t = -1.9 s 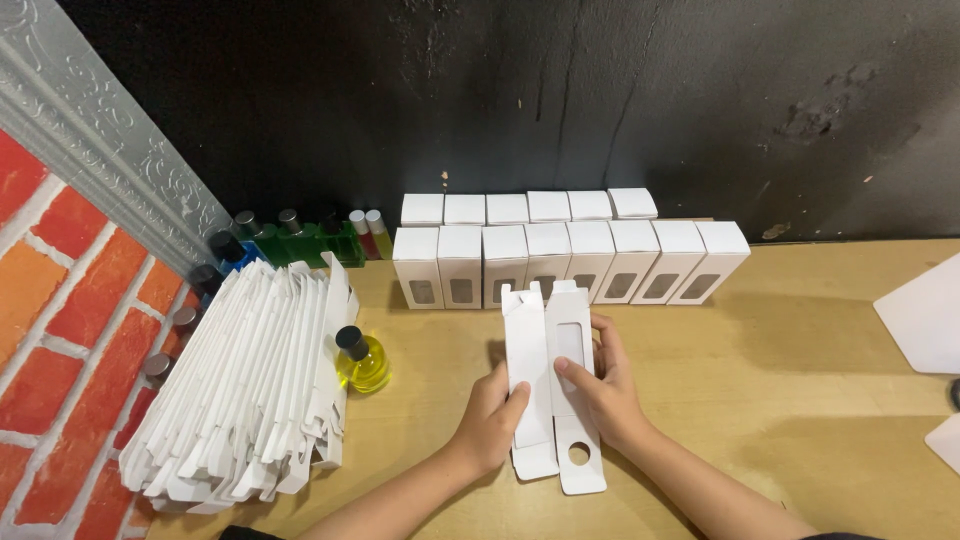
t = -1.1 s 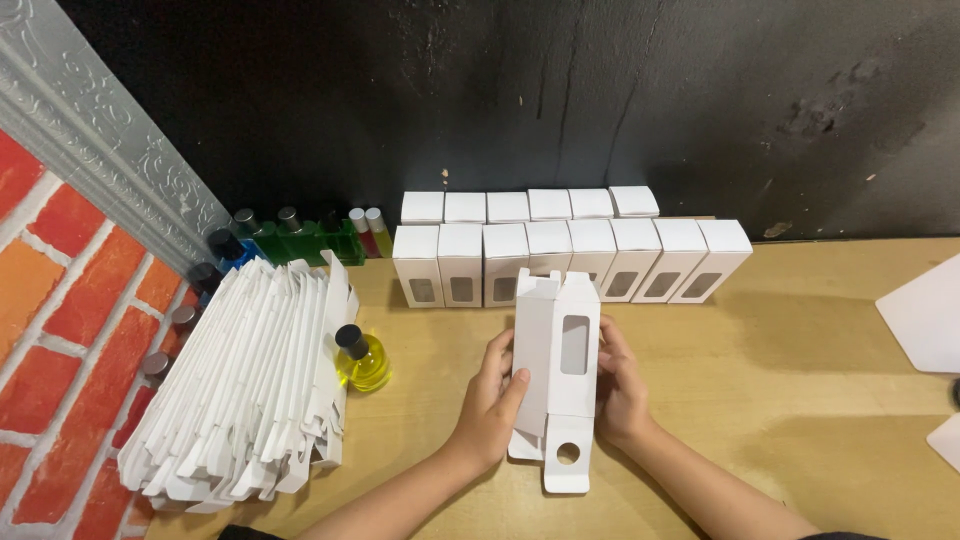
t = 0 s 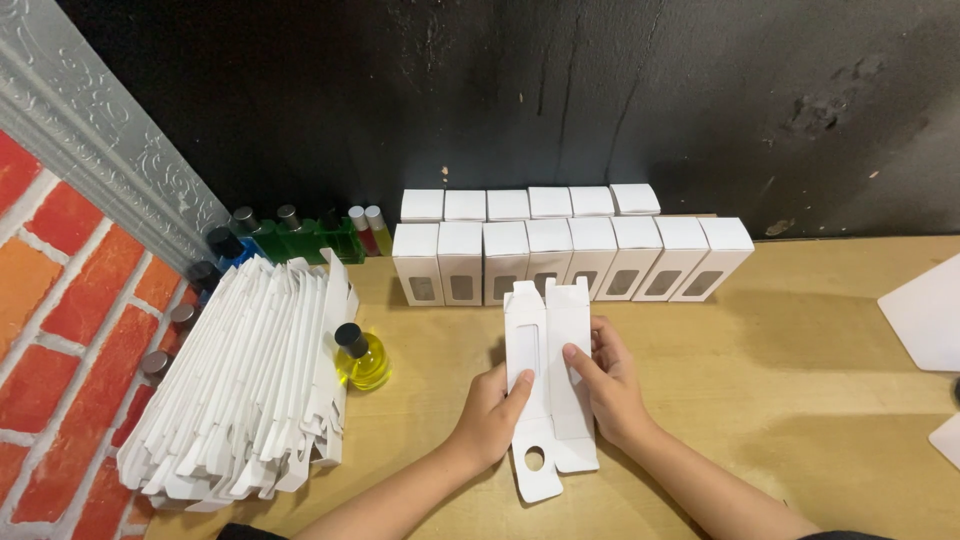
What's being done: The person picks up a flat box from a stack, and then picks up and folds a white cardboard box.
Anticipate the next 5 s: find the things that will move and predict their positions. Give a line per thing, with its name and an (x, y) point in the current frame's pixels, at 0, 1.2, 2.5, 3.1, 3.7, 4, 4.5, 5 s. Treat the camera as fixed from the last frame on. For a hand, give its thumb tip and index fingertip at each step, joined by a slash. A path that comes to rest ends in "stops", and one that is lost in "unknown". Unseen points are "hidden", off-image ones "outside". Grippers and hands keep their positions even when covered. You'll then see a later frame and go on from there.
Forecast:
white cardboard box with window: (549, 380) (549, 372) (550, 372) (553, 365) (562, 355) (567, 349) (568, 354) (549, 372)
left hand: (531, 370)/(547, 379) (526, 364)/(510, 333) (521, 366)/(532, 342) (520, 360)/(506, 343) (526, 404)/(519, 323) (541, 417)/(513, 331) (528, 420)/(540, 329) (535, 373)/(542, 368)
right hand: (568, 347)/(569, 331) (587, 351)/(563, 320) (558, 352)/(560, 328) (603, 351)/(566, 327) (608, 339)/(576, 320) (613, 335)/(568, 328) (594, 341)/(558, 329) (561, 355)/(561, 327)

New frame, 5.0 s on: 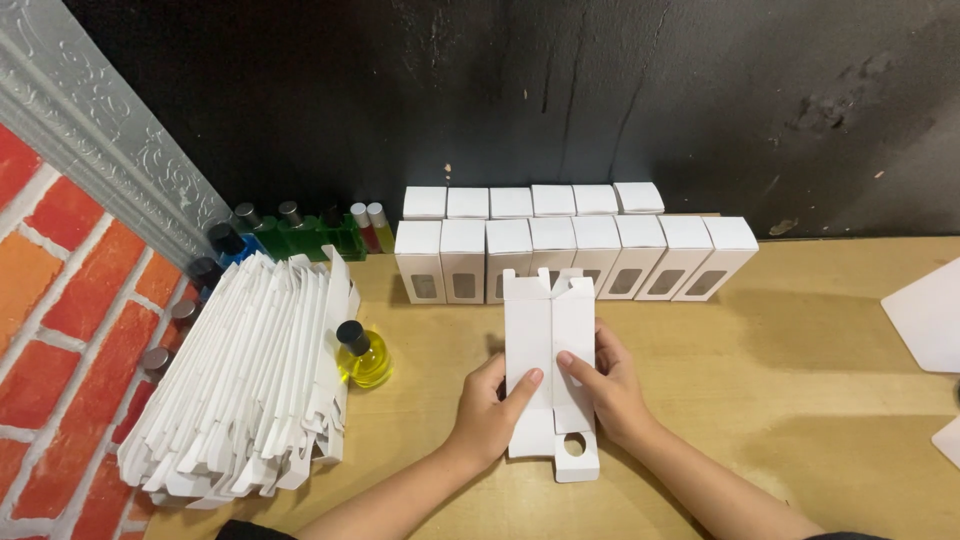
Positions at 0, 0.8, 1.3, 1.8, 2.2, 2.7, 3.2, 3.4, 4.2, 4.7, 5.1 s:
white cardboard box with window: (550, 370) (553, 367) (559, 361) (567, 352) (569, 355) (571, 381) (559, 379) (559, 379) (557, 385) stops
left hand: (537, 371)/(544, 367) (517, 364)/(544, 379) (527, 385)/(537, 324) (520, 365)/(546, 365) (525, 379)/(541, 334) (523, 399)/(537, 345) (530, 408)/(520, 347) (544, 411)/(532, 339) (531, 416)/(549, 407) (542, 411)/(528, 410) (544, 412)/(523, 402)
right hand: (563, 354)/(563, 326) (568, 351)/(574, 332) (560, 377)/(583, 312) (562, 368)/(607, 316) (560, 379)/(600, 309) (607, 391)/(571, 332) (624, 376)/(555, 336) (606, 385)/(562, 333) (607, 388)/(551, 351) (610, 390)/(585, 344) (600, 389)/(588, 391)

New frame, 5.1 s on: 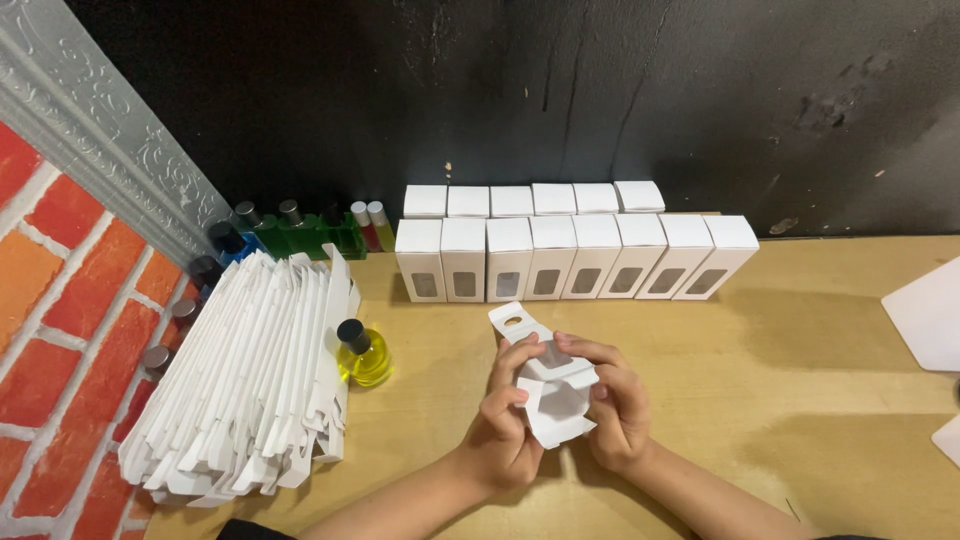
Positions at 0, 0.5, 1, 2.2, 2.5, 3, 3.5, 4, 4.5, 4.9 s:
left hand: (546, 410)/(525, 399) (524, 434)/(517, 392) (548, 445)/(527, 393) (523, 435)/(512, 414) (524, 433)/(511, 416) (531, 433)/(511, 416) (556, 439)/(520, 360) (554, 411)/(544, 359) (560, 421)/(524, 398) (557, 422)/(523, 397)
right hand: (602, 387)/(590, 389) (590, 414)/(573, 355) (594, 402)/(577, 352) (565, 434)/(571, 384) (566, 435)/(571, 387) (574, 433)/(580, 384) (593, 406)/(585, 371) (570, 435)/(580, 364) (579, 416)/(578, 372) (580, 417)/(575, 375)

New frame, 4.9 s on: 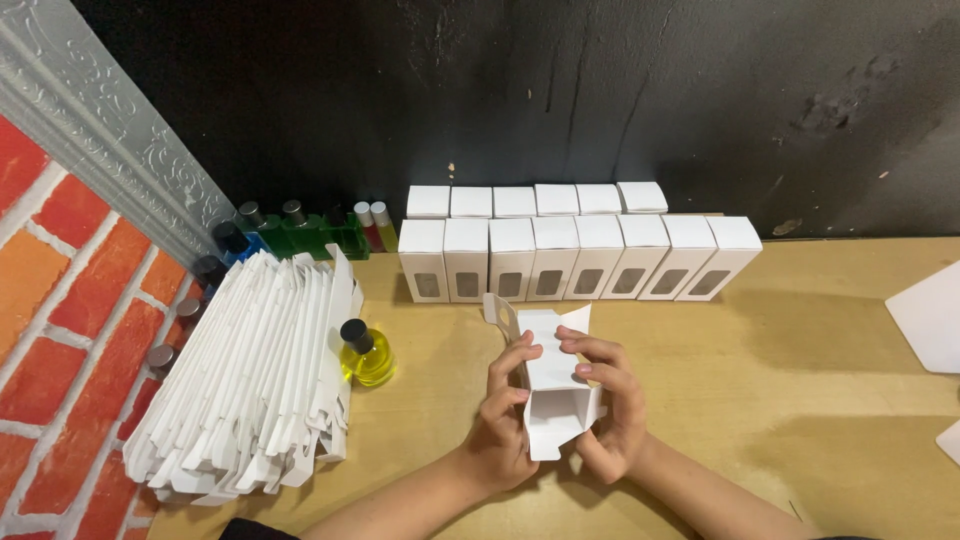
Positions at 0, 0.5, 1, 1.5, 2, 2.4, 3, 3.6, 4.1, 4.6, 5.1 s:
left hand: (561, 422)/(526, 396) (556, 427)/(529, 394) (550, 410)/(515, 368) (577, 463)/(541, 368) (543, 429)/(535, 375) (553, 415)/(546, 355) (548, 423)/(550, 365) (546, 409)/(537, 374) (535, 420)/(547, 372) (531, 436)/(551, 373) (537, 429)/(547, 372)
right hand: (583, 417)/(579, 375) (586, 416)/(596, 364) (585, 414)/(567, 373) (571, 441)/(570, 373) (569, 423)/(564, 378) (561, 401)/(569, 356) (569, 408)/(569, 363) (581, 401)/(572, 355) (574, 440)/(564, 373) (579, 436)/(568, 369) (590, 450)/(566, 365)

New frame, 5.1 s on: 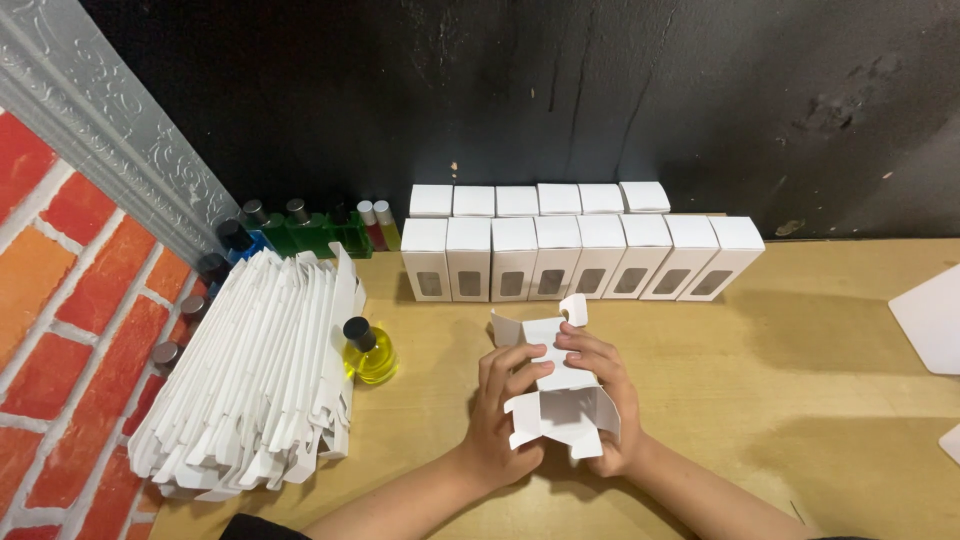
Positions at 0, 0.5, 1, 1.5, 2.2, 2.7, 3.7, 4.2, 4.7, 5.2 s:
white cardboard box with window: (561, 381) (557, 377) (567, 391) (570, 391) (570, 388) (577, 389) (540, 384) (540, 384) (569, 362) (584, 359)
left hand: (538, 427)/(548, 371) (540, 409)/(533, 373) (547, 417)/(539, 387) (552, 406)/(546, 391) (549, 402)/(552, 398) (561, 429)/(578, 388) (535, 393)/(505, 341) (532, 406)/(490, 333) (526, 384)/(501, 325) (510, 393)/(528, 336)
right hand: (591, 448)/(567, 364) (598, 437)/(582, 364) (607, 409)/(589, 377) (608, 397)/(595, 381) (606, 397)/(596, 374) (606, 379)/(599, 347) (579, 427)/(563, 376) (573, 427)/(555, 374) (612, 388)/(617, 351) (622, 379)/(632, 343)

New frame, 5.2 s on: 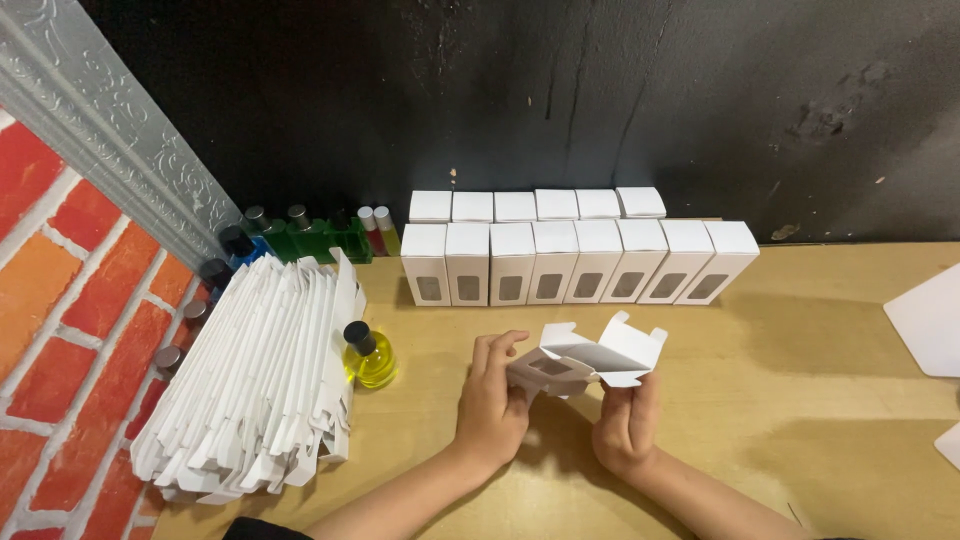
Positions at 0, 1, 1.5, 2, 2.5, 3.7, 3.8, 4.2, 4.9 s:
white cardboard box with window: (583, 361) (557, 398) (572, 390) (573, 390) (573, 387) (556, 396) (554, 396) (556, 392) (575, 374)
left hand: (509, 395)/(527, 339) (559, 408)/(514, 331) (554, 401)/(557, 371) (543, 396)/(567, 370) (540, 395)/(558, 362) (512, 395)/(505, 372) (510, 398)/(505, 373) (524, 389)/(507, 367) (542, 417)/(557, 345)
right hand: (622, 381)/(631, 345) (584, 402)/(574, 359) (585, 401)/(598, 358) (583, 388)/(599, 361) (582, 390)/(593, 341) (578, 406)/(553, 384) (578, 407)/(552, 387) (577, 402)/(553, 382) (566, 392)/(566, 336)

